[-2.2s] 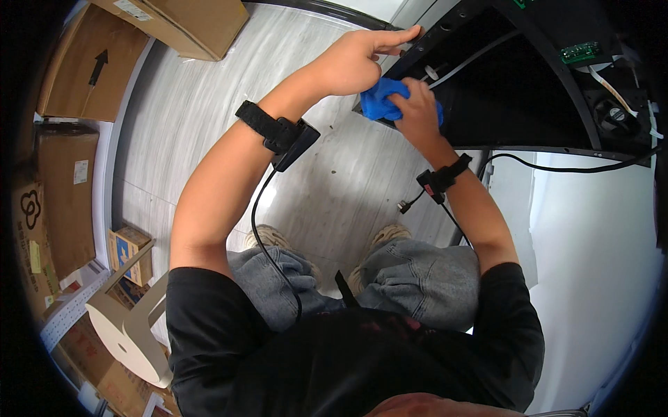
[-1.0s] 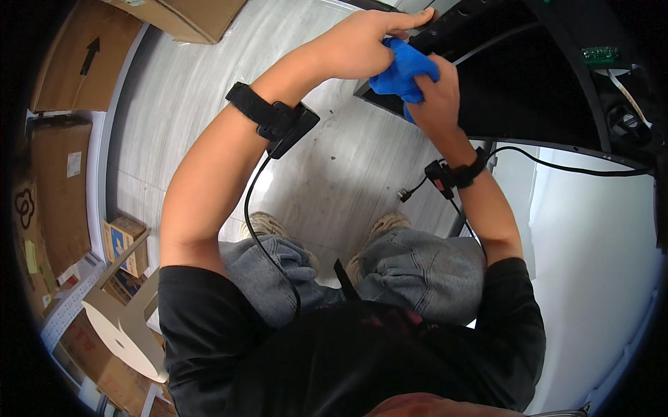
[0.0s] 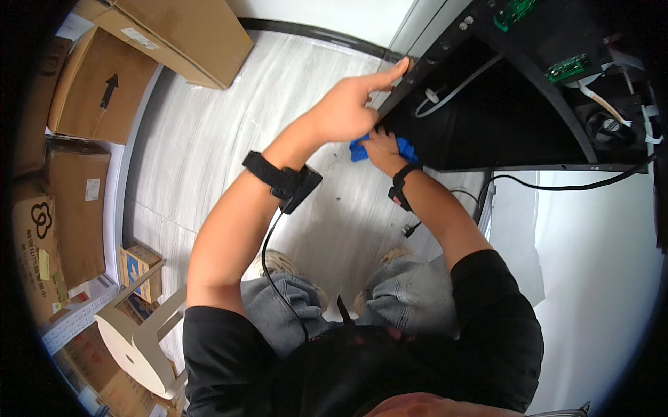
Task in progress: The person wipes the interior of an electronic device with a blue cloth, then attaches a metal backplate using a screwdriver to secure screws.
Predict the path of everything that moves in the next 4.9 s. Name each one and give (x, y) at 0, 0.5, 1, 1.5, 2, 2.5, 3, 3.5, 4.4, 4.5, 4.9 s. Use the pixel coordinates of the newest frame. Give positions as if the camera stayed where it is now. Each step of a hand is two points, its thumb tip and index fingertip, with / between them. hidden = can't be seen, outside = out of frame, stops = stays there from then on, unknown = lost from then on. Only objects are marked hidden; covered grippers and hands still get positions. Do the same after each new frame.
blue cloth: (376, 148) (449, 125) (479, 64) (474, 78) (493, 88) (527, 125) (502, 109) (513, 108) (505, 106) (503, 104) (544, 156)
left hand: (363, 110)/(410, 59) (394, 86)/(418, 39) (422, 77)/(431, 39) (413, 73)/(429, 16) (421, 72)/(433, 18) (402, 81)/(432, 40) (464, 90)/(505, 32) (464, 89)/(499, 26) (499, 111)/(540, 71) (501, 108)/(546, 71) (494, 110)/(527, 66)
right hand: (366, 146)/(363, 143) (451, 145)/(454, 123) (456, 82)/(483, 58) (456, 100)/(479, 81) (483, 109)/(499, 88) (535, 134)/(548, 123) (507, 126)/(531, 103) (513, 127)/(531, 111) (501, 132)/(514, 124) (495, 127)/(507, 122) (530, 158)/(543, 155)

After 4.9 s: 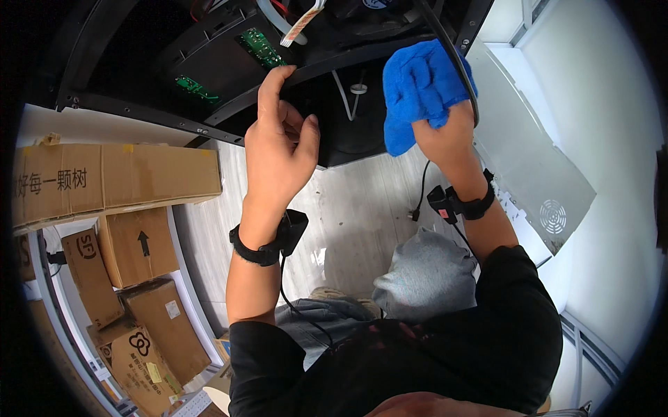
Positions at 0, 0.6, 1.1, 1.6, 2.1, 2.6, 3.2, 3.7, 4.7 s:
blue cloth: (424, 88) (424, 91) (527, 186) (491, 67) (489, 70) (467, 95) (458, 104) (505, 154) (559, 198)
left hand: (309, 122)/(289, 67) (308, 117)/(288, 63) (332, 103)/(315, 53) (416, 87)/(435, 33) (415, 89)/(429, 29) (418, 95)/(428, 30) (412, 92)/(426, 27) (408, 179)/(415, 138) (497, 199)/(517, 165)
right hand: (409, 104)/(422, 87) (405, 104)/(428, 76) (472, 182)/(479, 121) (486, 94)/(490, 75) (490, 100)/(490, 74) (474, 113)/(475, 96) (469, 117)/(467, 103) (494, 159)/(511, 117) (601, 181)/(614, 159)

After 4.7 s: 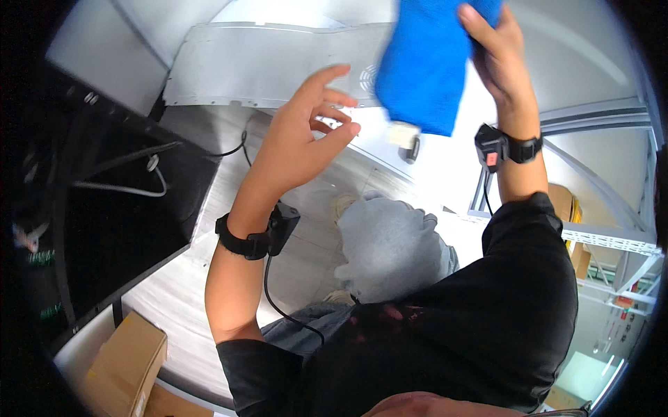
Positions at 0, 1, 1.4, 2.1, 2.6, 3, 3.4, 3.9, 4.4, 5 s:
blue cloth: (430, 63) (442, 140) stops
vented metal backplate: (282, 65) (282, 65) (282, 65) (282, 65) (305, 60) (306, 59) (295, 60) (299, 50) (302, 15) (278, 26)
left hand: (357, 126)/(348, 73) (326, 158)/(324, 152) (317, 167)/(316, 162) (326, 149)/(325, 143) (334, 121)/(335, 120) (330, 108)/(334, 111) (328, 106)/(333, 110) (268, 106)/(276, 108) (282, 92)/(299, 97) (327, 137)/(332, 135)
right hand: (466, 4)/outside (375, 139)/(375, 135) (353, 120)/(355, 119) (348, 119)/(345, 116) (405, 113)/(401, 108) (387, 121)/(382, 117) (374, 84)/(372, 85) (385, 55)/(385, 49) outside outside

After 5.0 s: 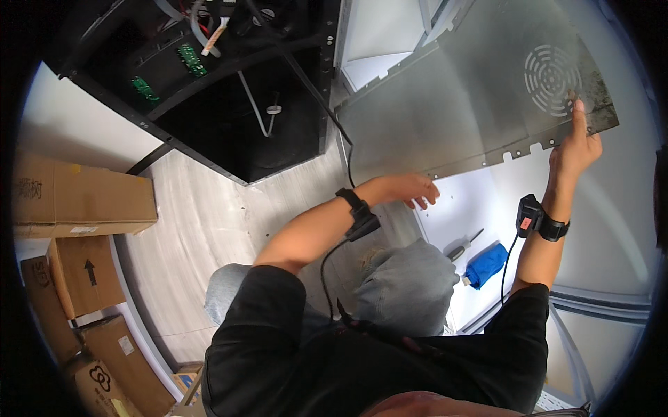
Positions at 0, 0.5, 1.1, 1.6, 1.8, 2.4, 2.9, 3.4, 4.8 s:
vented metal backplate: (464, 104) (467, 117) (459, 104) (422, 104) (401, 110) (373, 129) (358, 151) (340, 137) (324, 153)
black power cord: (336, 122) (336, 122) (317, 194) (241, 174) (221, 169) (204, 231) (110, 311) (251, 317) (398, 305)
left hand: (438, 194)/(437, 197) (358, 183)/(360, 149) (329, 211)/(334, 223) (246, 182)/(265, 184) (213, 165)/(241, 179) (205, 254)/(238, 265) (104, 321)/(154, 333) (212, 358)/(236, 313) (122, 138)/(126, 174)
right hand: (579, 102)/(576, 95) (584, 112)/(584, 102) (585, 119)/(584, 108) (565, 113)/(558, 99) (546, 99)/(535, 88) (534, 79)/(516, 62) (543, 84)/(518, 62) (549, 31)/(518, 14) (530, 6)/(541, 57)

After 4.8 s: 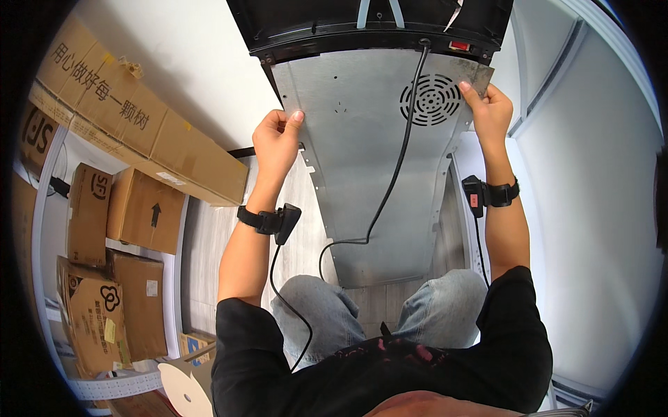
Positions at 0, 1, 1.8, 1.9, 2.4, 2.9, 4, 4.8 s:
vented metal backplate: (378, 156) (377, 153) (397, 148) (398, 145) (407, 147) stops
left hand: (299, 113)/(289, 129) (303, 107)/(278, 108) (298, 95)/(351, 73) (300, 96)/(349, 72) (322, 103)/(353, 58) (319, 101)/(352, 59) (323, 100)/(353, 56) (325, 115)/(364, 63)

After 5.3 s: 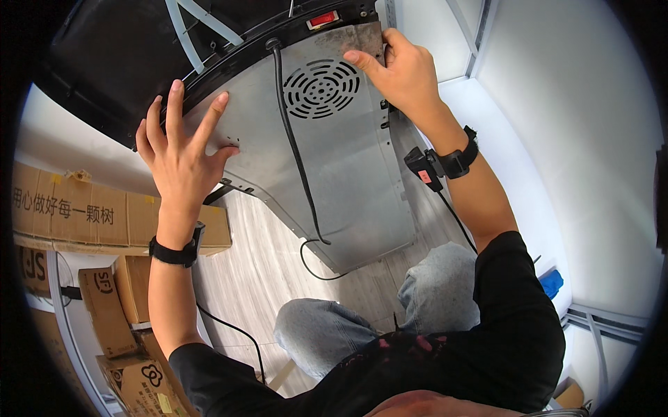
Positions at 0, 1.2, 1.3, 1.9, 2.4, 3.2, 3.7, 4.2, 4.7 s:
small metal screw: hidden hidden hidden hidden hidden (419, 113) (399, 135) (393, 95) (381, 55)
left hand: (229, 151)/(227, 93) (251, 148)/(233, 84) (255, 145)/(234, 82) (268, 127)/(274, 72) (268, 125)/(275, 72) (262, 125)/(274, 70) unknown
right hand: (341, 61)/(378, 52) (355, 53)/(383, 55) (355, 53)/(382, 55) (348, 60)/(380, 51) (348, 59)/(379, 52) (417, 122)/(406, 114) (392, 139)/(388, 138) (396, 97)/(387, 87) (383, 58)/(383, 54)

